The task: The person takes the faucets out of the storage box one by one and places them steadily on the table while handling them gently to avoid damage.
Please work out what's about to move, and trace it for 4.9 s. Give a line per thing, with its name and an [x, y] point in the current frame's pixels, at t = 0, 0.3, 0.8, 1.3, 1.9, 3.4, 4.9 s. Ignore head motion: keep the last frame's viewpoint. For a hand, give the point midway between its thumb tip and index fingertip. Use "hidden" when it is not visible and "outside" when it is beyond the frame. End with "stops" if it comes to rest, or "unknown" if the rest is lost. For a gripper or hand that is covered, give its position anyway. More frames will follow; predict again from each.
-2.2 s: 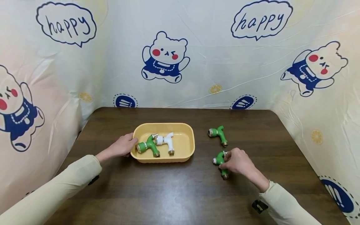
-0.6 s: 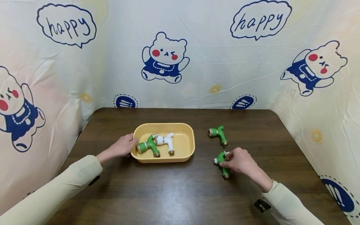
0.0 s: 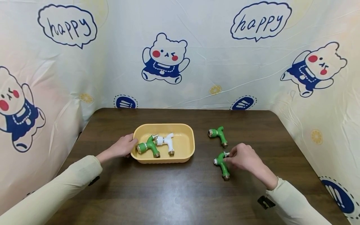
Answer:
right hand: [222, 161] [223, 157] [221, 151] [216, 145] [208, 141] [192, 137] [182, 134]

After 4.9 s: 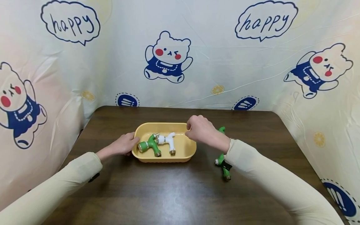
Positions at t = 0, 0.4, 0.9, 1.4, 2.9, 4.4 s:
right hand: [184, 134] [182, 134] [180, 134] [175, 135] [168, 139] [167, 143]

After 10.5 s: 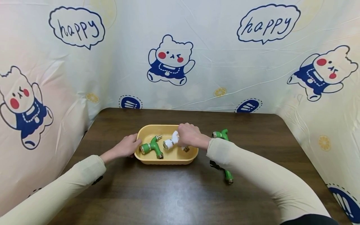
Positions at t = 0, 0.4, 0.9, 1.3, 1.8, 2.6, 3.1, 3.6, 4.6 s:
white faucet: [174, 141] [175, 140] [177, 140] [176, 139] [178, 139] [180, 138] [181, 138] [184, 137] [188, 137]
right hand: [176, 141] [176, 142] [178, 142] [178, 141] [180, 140] [183, 140] [184, 140] [187, 139] [192, 140]

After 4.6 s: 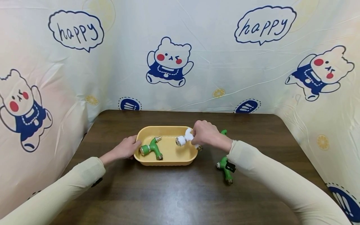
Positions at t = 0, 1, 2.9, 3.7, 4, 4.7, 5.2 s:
white faucet: [187, 137] [191, 137] [201, 137] [206, 137] [208, 137] [211, 137] [212, 138]
right hand: [191, 141] [195, 141] [203, 143] [208, 143] [210, 143] [213, 144] [215, 144]

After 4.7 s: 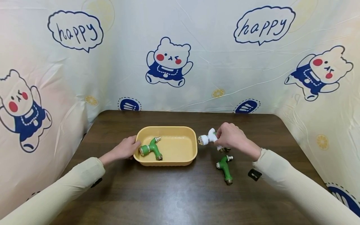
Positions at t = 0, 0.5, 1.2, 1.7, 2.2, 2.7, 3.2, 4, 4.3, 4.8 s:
white faucet: [210, 137] [212, 138] [215, 139] [217, 140] [220, 140] [223, 140] [226, 141] [229, 141] [230, 140] [233, 140]
right hand: [213, 144] [214, 144] [217, 146] [219, 146] [221, 147] [223, 146] [226, 146] [229, 147] [230, 147] [233, 147]

